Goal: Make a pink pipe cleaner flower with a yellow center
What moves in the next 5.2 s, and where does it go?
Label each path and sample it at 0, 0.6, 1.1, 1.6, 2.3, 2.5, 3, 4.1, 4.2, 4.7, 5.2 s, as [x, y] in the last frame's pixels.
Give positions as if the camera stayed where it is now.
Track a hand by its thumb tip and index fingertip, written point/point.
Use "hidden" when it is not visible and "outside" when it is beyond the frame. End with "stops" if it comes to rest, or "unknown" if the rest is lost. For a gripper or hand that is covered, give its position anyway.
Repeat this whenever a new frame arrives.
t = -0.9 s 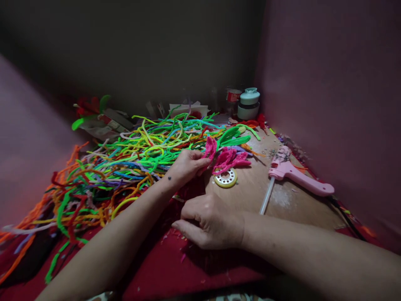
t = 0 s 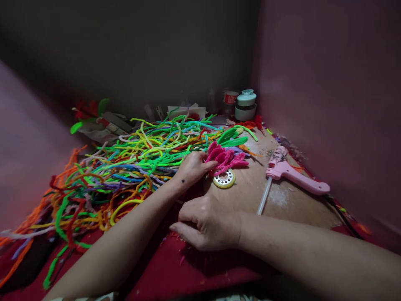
scissors with yellow and red handles: hidden hidden hidden hidden [151, 207] [151, 204] [153, 193] [144, 202] [151, 199] [145, 219] [127, 226]
left hand: [217, 163]/[209, 169] [214, 161]/[208, 167] [217, 161]/[209, 167] [208, 162]/[209, 164] [126, 220]/[143, 204] [130, 215]/[147, 201] [143, 197]/[153, 190] [131, 199]/[139, 192] [139, 201]/[144, 198] [124, 230]/[130, 229] [104, 243]/[115, 240]
right hand: [173, 230]/[187, 235] [173, 230]/[186, 234] [173, 230]/[187, 235] [177, 230]/[189, 237] [175, 235]/[191, 240] [174, 235]/[192, 240] [175, 235]/[192, 239] [174, 233]/[189, 246] [177, 232]/[190, 245] [176, 238]/[187, 248] [167, 243]/[184, 250]

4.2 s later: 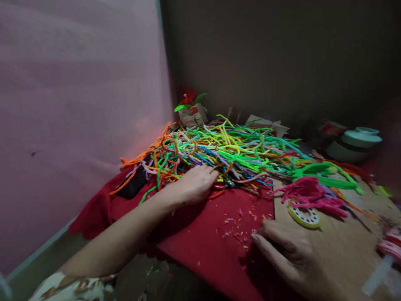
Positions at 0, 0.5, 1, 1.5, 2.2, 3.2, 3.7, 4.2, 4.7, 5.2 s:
scissors with yellow and red handles: [219, 187] [220, 202] [213, 199] [217, 204] stops
pile of colorful pipe cleaners: [218, 152] [218, 152] [218, 152] [218, 152] [218, 152] [218, 152] [218, 152] [212, 152] [204, 144] [202, 138]
left hand: [213, 184]/[215, 183] [204, 201]/[206, 203] [199, 203]/[201, 205] [158, 193]/[157, 196] [157, 166]/[155, 170] [153, 131]/[158, 129] [210, 154]/[212, 158] [209, 199]/[211, 201] [214, 172]/[225, 161] [219, 149]/[231, 142]
right hand: [258, 235]/[266, 256] [257, 241]/[263, 257] [255, 240]/[263, 257] [256, 243]/[265, 259] [257, 242]/[268, 262] [256, 243]/[266, 262] [254, 236]/[257, 251] [222, 178]/[227, 161] [238, 146]/[232, 141] [241, 129]/[236, 126]

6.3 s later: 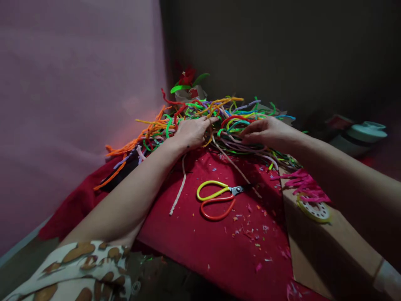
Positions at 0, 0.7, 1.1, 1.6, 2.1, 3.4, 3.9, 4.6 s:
stem with yellow flower center: hidden hidden hidden hidden hidden [253, 160] [287, 139] [289, 170]
pile of colorful pipe cleaners: [212, 122] [216, 124] [215, 124] [215, 128] [214, 132] [212, 129] [210, 134] [210, 134]
left hand: [205, 134]/[218, 118] [213, 136]/[216, 129] [211, 136]/[215, 132] [219, 149]/[222, 154] [221, 158]/[219, 160] [224, 154]/[226, 159] [242, 156]/[236, 159] [281, 180]/[279, 182]
right hand: [243, 140]/[239, 140] [256, 152]/[249, 153] [253, 154]/[250, 157] [254, 160]/[246, 162] unknown

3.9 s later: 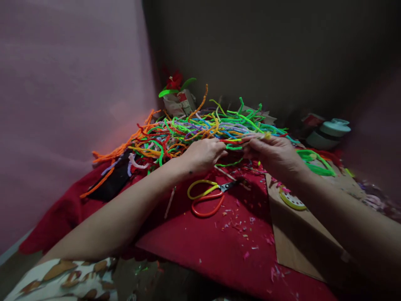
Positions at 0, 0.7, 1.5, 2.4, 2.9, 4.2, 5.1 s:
stem with yellow flower center: [263, 136] [267, 164] [296, 170] [276, 160] [270, 167] [276, 179] [272, 168]
left hand: [227, 155]/[223, 158] [260, 173]/[259, 176] [289, 183]/[277, 191] [276, 171]/[270, 178] [270, 178]/[265, 185] [275, 189]/[269, 197] [277, 185]/[276, 187]
right hand: [251, 141]/[244, 141] [274, 168]/[269, 169] [289, 173]/[280, 171] [327, 160]/[318, 155] [343, 164]/[334, 161] [308, 174]/[302, 165] [334, 179]/[330, 177]

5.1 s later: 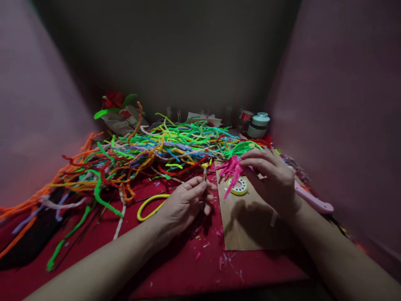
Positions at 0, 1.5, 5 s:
pink pipe cleaner petal: [234, 166] hidden [194, 157]
stem with yellow flower center: [205, 171] [204, 176] [179, 159]
pink hot glue gun: [308, 196] [308, 196] [242, 175]
left hand: [209, 185]/[210, 186] [218, 196]/[213, 205] [198, 172]/[194, 177]
right hand: [246, 167]/[241, 167] [224, 196]/[218, 190] [238, 189]/[233, 174]

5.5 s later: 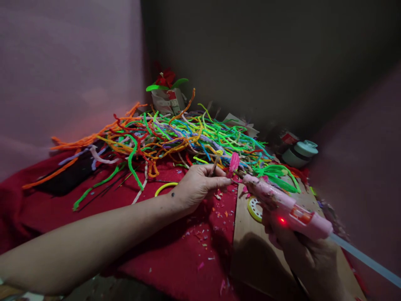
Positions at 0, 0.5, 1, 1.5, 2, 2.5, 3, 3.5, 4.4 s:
pink pipe cleaner petal: [234, 163] [234, 159] [245, 171] [268, 200] [284, 208] [280, 208] [273, 208] [273, 210] [274, 214]
stem with yellow flower center: [217, 159] [212, 157] [224, 166] [241, 187] [245, 186] [248, 192] [254, 200] [255, 203] [256, 209]
pink hot glue gun: [287, 208] [312, 234] [330, 252] [356, 286] stops
left hand: [233, 181]/[226, 183] [232, 175]/[225, 176] [240, 188]/[235, 187] [255, 221]/[249, 222] [247, 199]/[254, 215] [246, 206]/[250, 206] [248, 212]/[241, 211] [249, 214]/[241, 219] [251, 231]/[244, 229]

